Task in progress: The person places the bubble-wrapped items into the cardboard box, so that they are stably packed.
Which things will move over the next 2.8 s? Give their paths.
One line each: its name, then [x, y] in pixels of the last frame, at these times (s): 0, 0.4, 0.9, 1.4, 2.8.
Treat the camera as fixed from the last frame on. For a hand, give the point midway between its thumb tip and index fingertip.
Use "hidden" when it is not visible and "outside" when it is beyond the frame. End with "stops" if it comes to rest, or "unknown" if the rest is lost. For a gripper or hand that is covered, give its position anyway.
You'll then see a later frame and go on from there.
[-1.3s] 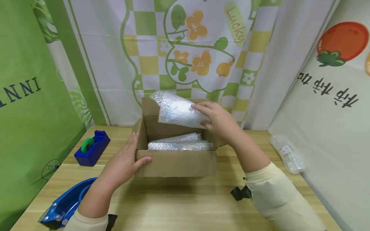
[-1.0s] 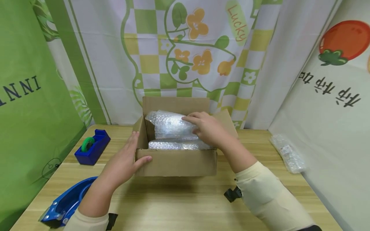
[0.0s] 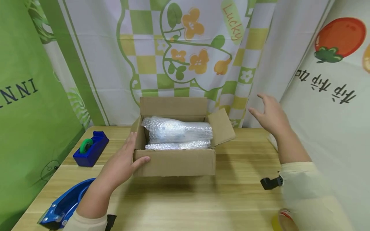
slim bubble-wrapped item with label: [274, 142] [274, 142] [285, 149] [284, 150] [225, 104]
right hand: [254, 101] [277, 120] [288, 147] [293, 150] [249, 103]

